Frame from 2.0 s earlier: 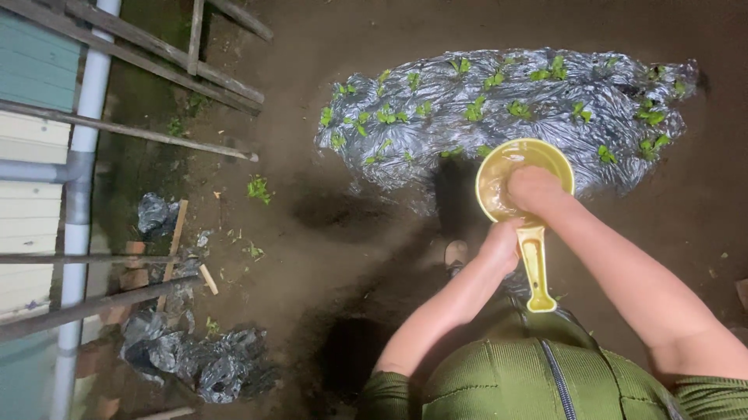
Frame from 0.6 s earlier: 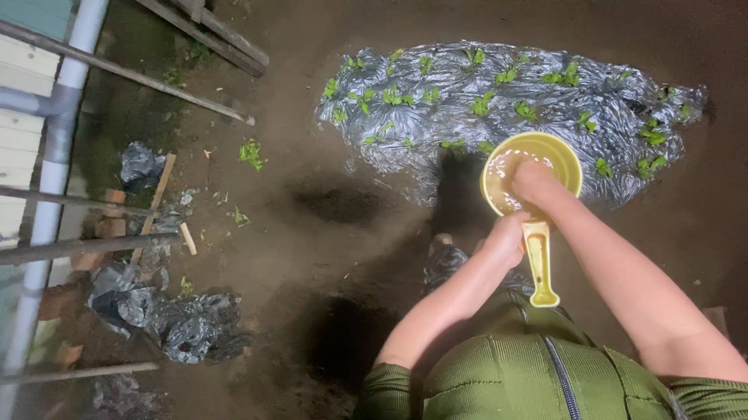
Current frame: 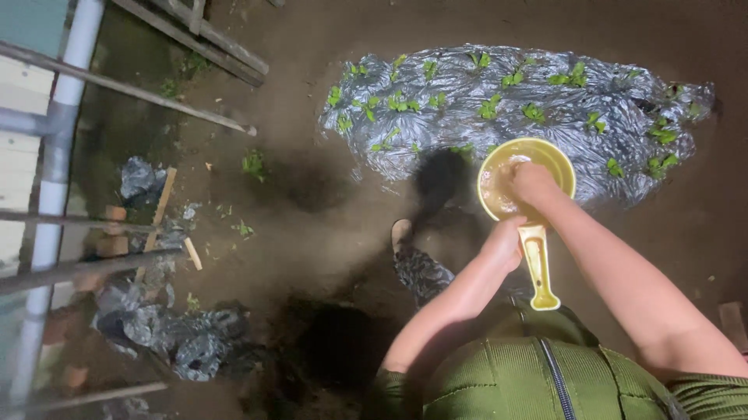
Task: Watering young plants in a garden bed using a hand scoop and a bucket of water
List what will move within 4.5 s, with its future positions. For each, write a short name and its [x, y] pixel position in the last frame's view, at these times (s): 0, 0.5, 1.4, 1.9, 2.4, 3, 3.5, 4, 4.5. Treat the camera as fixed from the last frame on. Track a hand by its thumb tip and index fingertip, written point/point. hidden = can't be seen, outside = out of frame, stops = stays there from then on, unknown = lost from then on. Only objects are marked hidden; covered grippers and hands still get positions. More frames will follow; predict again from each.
yellow plastic water scoop: [527, 196] [429, 182] [400, 182] [414, 177] [439, 156] [509, 142] [539, 152] [509, 180] [482, 192]
left hand: [526, 214]/[530, 221] [426, 201]/[434, 205] [394, 200]/[408, 204] [410, 196]/[422, 200] [441, 177]/[455, 182] [506, 164]/[516, 170] [514, 175]/[504, 190] [521, 158]/[513, 165] [501, 163]/[498, 172]
right hand: [508, 179]/[514, 184] [415, 178]/[424, 177] [387, 168]/[386, 169] [401, 155]/[404, 157] [527, 150]/[554, 122] [503, 197]/[520, 184] [529, 209]/[545, 197] [513, 238]/[530, 218] [493, 249]/[506, 229]

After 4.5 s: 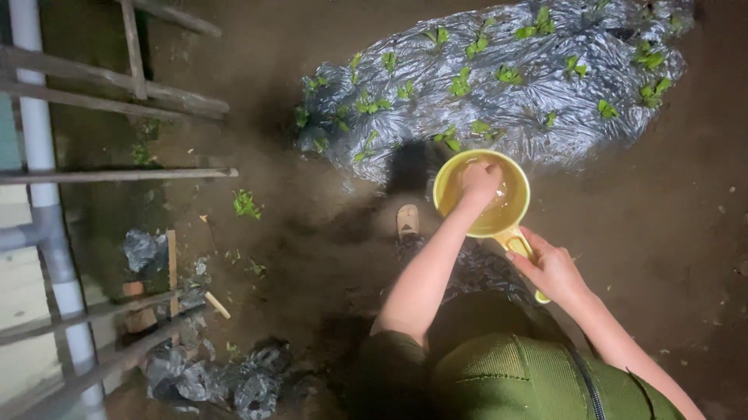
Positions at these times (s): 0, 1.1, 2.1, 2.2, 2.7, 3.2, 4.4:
yellow plastic water scoop: [485, 203] [507, 193] [424, 180] [422, 185] [431, 185] [416, 183] [364, 190]
left hand: [496, 167]/[496, 174] [373, 5]/outside [455, 180]/[456, 178] [437, 162]/[432, 173] [319, 35]/[311, 18] [327, 67]/[324, 41] [284, 220]/[273, 201]
right hand: [513, 261]/[521, 234] [495, 252]/[512, 229] [435, 239]/[447, 217] [430, 242]/[441, 221] [434, 242]/[451, 221] [424, 239]/[434, 225] [387, 242]/[399, 233]

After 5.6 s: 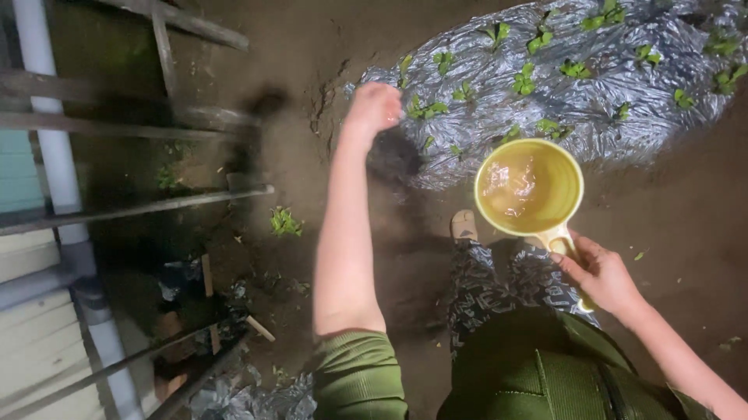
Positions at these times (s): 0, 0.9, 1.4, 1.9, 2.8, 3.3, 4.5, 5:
yellow plastic water scoop: [533, 197] [512, 191] [527, 194] [549, 190] [529, 204] [594, 190] [536, 202] [578, 193]
left hand: [396, 96]/[398, 94] [522, 162]/[521, 178] [449, 129]/[451, 143] [341, 106]/[339, 92] [532, 169]/[529, 189] [354, 145]/[361, 132] [524, 179]/[529, 189] [361, 163]/[364, 144]
right hand: [559, 262]/[560, 234] [541, 252]/[545, 222] [551, 255]/[552, 230] [568, 255]/[571, 249] [554, 265]/[553, 240] [596, 259]/[602, 230] [559, 268]/[558, 248] [586, 262]/[588, 234]

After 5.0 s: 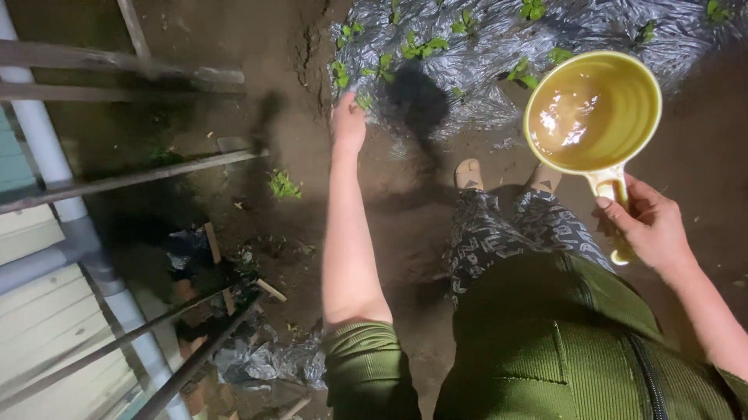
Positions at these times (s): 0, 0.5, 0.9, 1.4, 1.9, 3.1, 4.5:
yellow plastic water scoop: [595, 126] [569, 129] [526, 152] [601, 137] [645, 144] [580, 139] [583, 150]
left hand: [352, 112]/[353, 90] [513, 102]/[521, 74] [520, 113]/[533, 141] [457, 55]/[453, 65] [374, 39]/[363, 4] [514, 69]/[512, 87] [576, 122]/[572, 124]
right hand: [601, 203]/[604, 172] [585, 205]/[585, 182] [557, 219]/[560, 187] [602, 215]/[609, 182] [631, 221]/[642, 191] [592, 218]/[599, 181] [599, 223]/[611, 187]

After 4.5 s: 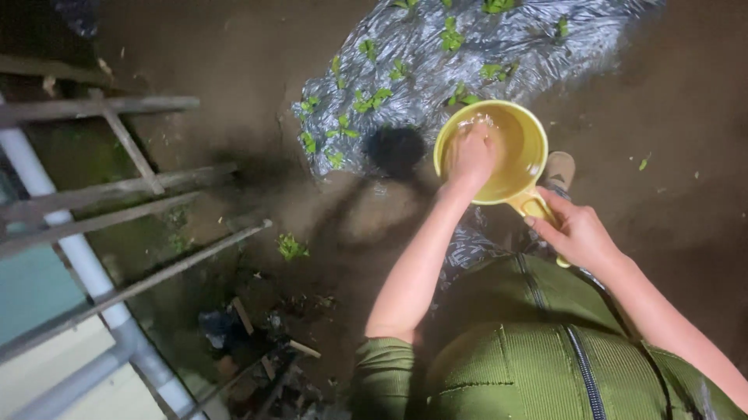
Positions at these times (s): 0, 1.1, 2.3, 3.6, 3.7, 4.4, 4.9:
yellow plastic water scoop: [497, 162] outside [600, 121] [592, 140] [603, 136] [597, 128] [566, 149]
left hand: [484, 140]/[485, 141] [406, 110]/[382, 111] [561, 99]/[576, 97] [618, 122]/[625, 138] [604, 119]/[601, 143] [339, 160]/[335, 149] [547, 136]/[569, 157]
right hand: [532, 223]/[534, 187] outside [664, 174]/[644, 141] [661, 192]/[643, 155] [666, 190]/[649, 155] [658, 184]/[644, 147] [635, 196]/[620, 162]

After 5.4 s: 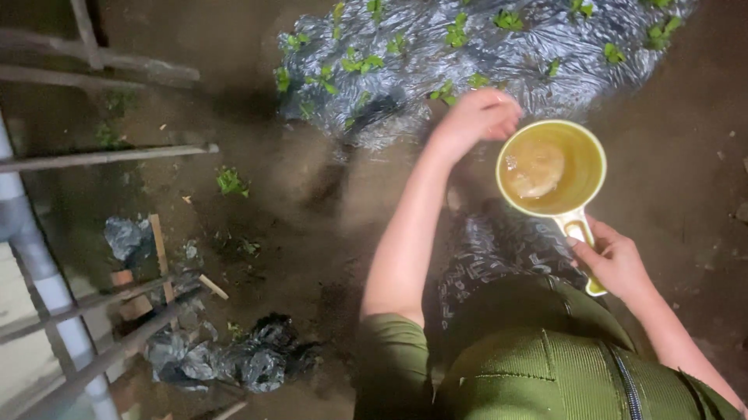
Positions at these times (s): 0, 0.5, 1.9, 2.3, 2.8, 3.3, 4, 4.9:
yellow plastic water scoop: [554, 180] [587, 170] [602, 184] [547, 187] [541, 191] [608, 198] [555, 190] [642, 200]
left hand: [514, 109]/[521, 115] [470, 69]/[467, 42] [515, 69]/[520, 43] [538, 167]/[553, 163] [572, 139]/[562, 146] outside [558, 181]/[550, 185] [586, 37]/[598, 0]
right hand: [572, 245]/[575, 213] [592, 239]/[599, 211] [601, 253]/[611, 224] [568, 253]/[576, 219] [562, 254]/[566, 229] [603, 267]/[617, 237] [573, 256]/[582, 229] [626, 268]/[641, 240]

